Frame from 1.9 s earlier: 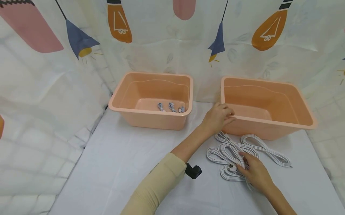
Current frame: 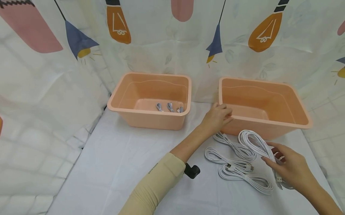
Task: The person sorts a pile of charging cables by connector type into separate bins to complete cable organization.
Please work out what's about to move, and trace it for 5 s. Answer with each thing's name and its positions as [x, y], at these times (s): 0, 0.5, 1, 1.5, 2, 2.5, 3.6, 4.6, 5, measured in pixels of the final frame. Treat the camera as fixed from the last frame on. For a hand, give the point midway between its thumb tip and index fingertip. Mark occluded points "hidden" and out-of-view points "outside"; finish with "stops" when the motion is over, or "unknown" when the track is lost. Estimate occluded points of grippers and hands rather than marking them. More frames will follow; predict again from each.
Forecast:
coiled white charging cable: [268, 154] [275, 142] [282, 126] [284, 114] [284, 103] [283, 95] [241, 111] stops
right hand: [262, 153] [268, 140] [277, 126] [278, 113] [280, 103] [280, 93] [275, 95] [274, 120] [270, 130]

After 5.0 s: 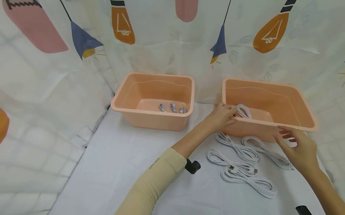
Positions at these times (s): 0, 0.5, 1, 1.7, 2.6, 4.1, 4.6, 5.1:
coiled white charging cable: [267, 152] [267, 152] [266, 150] [270, 150] [280, 148] [293, 119] [292, 106] [293, 100]
right hand: [275, 133] [268, 146] [262, 151] [266, 151] [277, 149] [290, 117] [286, 103] [289, 95]

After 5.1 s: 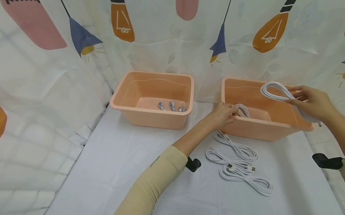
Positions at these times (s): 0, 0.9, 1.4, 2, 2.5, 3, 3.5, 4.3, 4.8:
coiled white charging cable: [292, 99] [270, 108] [251, 113] stops
right hand: [287, 95] [286, 86] [282, 91] [283, 102] [277, 119] [264, 131] [244, 136] [230, 144] [227, 145]

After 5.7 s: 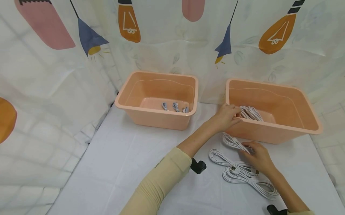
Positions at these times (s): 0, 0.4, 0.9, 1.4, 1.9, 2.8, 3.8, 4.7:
coiled white charging cable: [245, 149] [248, 150] [254, 153] [264, 150] [275, 142] [286, 117] [290, 101] [272, 113]
right hand: [238, 149] [243, 152] [249, 155] [261, 154] [273, 147] [283, 119] [287, 102] [287, 91]

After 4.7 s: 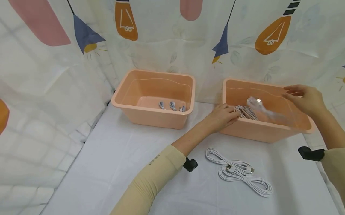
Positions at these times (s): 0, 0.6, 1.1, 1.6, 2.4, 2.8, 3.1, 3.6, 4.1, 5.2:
coiled white charging cable: [267, 112] [255, 113] stops
coiled white charging cable: [245, 179] [245, 179] [245, 179] [245, 179] [245, 179] [245, 179] [245, 179] [244, 178] [244, 178] [252, 171]
right hand: [282, 92] [282, 97] [277, 104] [275, 113] [257, 145] [247, 161] [243, 168] [237, 180] [235, 181] [245, 172]

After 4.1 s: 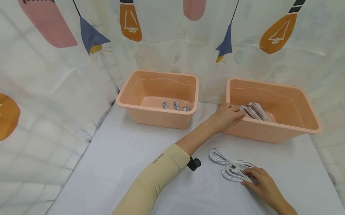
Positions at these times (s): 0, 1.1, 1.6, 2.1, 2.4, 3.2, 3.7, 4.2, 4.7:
coiled white charging cable: [248, 178] [257, 171] [269, 163] [278, 156] [282, 152] [295, 133] [297, 121] [297, 107] [296, 97]
right hand: [239, 182] [249, 173] [261, 163] [270, 155] [274, 151] [289, 131] [292, 119] [290, 106] [288, 93]

